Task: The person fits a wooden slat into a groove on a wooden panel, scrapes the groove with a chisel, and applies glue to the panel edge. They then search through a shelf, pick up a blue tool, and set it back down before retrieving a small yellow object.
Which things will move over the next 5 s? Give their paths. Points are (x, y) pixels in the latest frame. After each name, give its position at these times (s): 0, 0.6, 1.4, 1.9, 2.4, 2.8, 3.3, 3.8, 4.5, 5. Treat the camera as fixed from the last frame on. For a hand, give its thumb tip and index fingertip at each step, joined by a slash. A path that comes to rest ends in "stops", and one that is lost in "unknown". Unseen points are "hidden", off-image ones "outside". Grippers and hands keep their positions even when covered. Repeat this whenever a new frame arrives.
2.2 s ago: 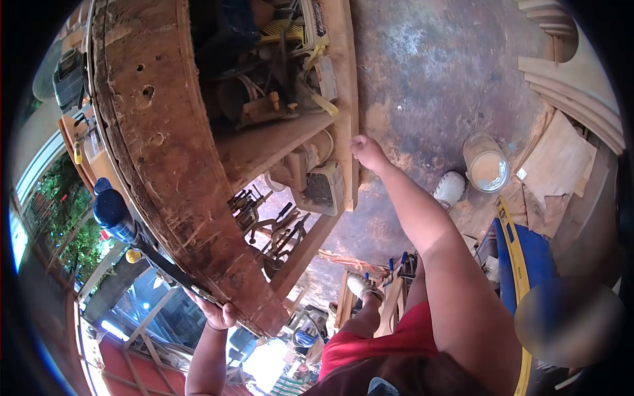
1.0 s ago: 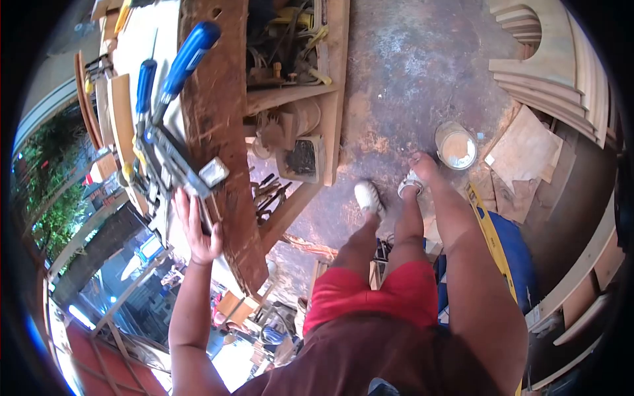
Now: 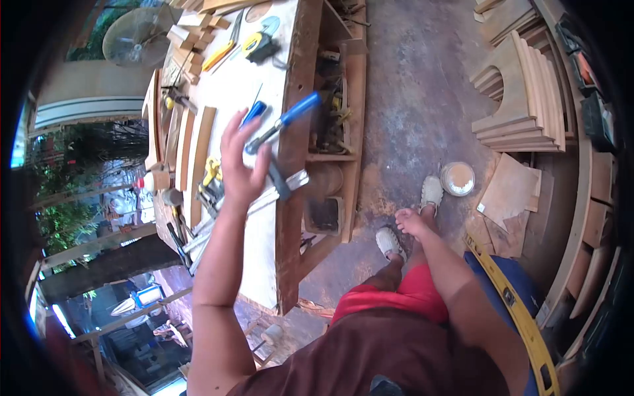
blue plastic tool stand: (298, 84) (298, 84) (305, 84) (369, 111) (407, 138) (398, 130) (393, 128) (387, 118) (387, 112) (391, 110)
left hand: (265, 143)/(257, 119) (296, 53)/(300, 45) (294, 57)/(292, 58) (295, 55)/(293, 56) stops
right hand: (396, 212)/(395, 212) (365, 118)/(367, 123) (304, 92)/(320, 85) (385, 121)/(391, 110) (428, 151)/(428, 137) (419, 146)/(422, 130) (413, 145)/(417, 130) (408, 137)/(410, 123) (409, 132)/(409, 117) (409, 129)/(408, 120)

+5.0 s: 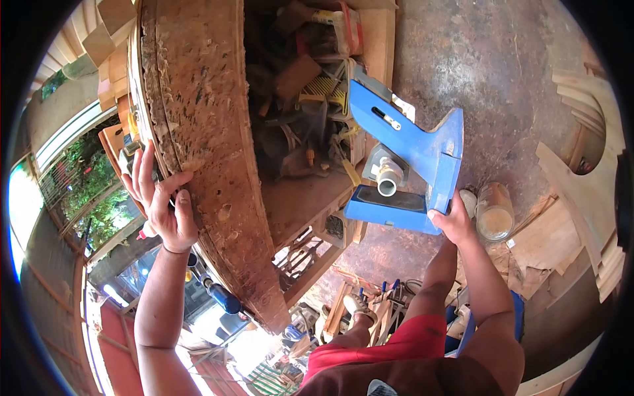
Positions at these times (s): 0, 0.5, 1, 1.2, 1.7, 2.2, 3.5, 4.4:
blue plastic tool stand: (414, 160) (381, 147) (309, 38) (324, 34) (317, 54) stops
wooden hand tool with yellow knob: (300, 162) (300, 162) (300, 162) (300, 162) (300, 162) (296, 164) (315, 169) (315, 168)
right hand: (430, 213)/(442, 171) (403, 201)/(423, 149) (303, 73)/(324, 24) (288, 51)/(293, 18) (299, 167)/(295, 151) (307, 168)/(309, 165) (314, 184)/(325, 173) (340, 134)/(348, 121)

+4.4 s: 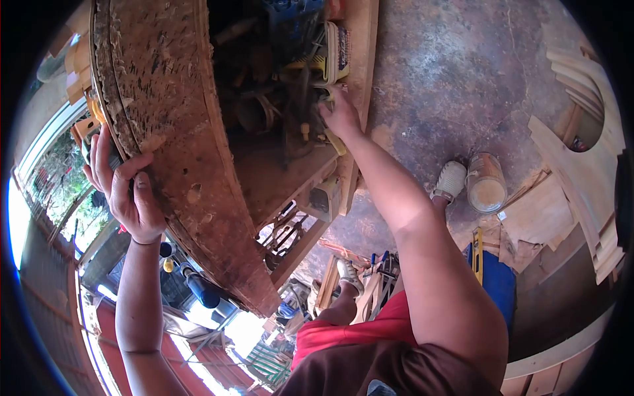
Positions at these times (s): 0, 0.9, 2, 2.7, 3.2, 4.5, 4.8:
left hand: (138, 173)/(146, 153) (140, 170)/(147, 153) (194, 284)/(180, 255) (208, 279)/(180, 265) (178, 290)/(151, 267) unknown
right hand: (320, 100)/(329, 87) (336, 128)/(344, 97) (392, 249)/(406, 234) (402, 233)/(400, 226) (515, 183)/(506, 186) (487, 26)/(486, 31) (506, 29)/(508, 33)

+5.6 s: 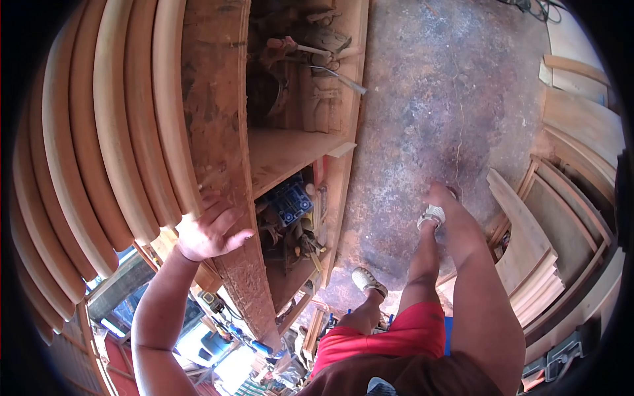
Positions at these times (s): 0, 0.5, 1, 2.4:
right hand: (422, 195)/(431, 183) (419, 190)/(423, 185) (423, 189)/(431, 178) (453, 206)/(459, 203)

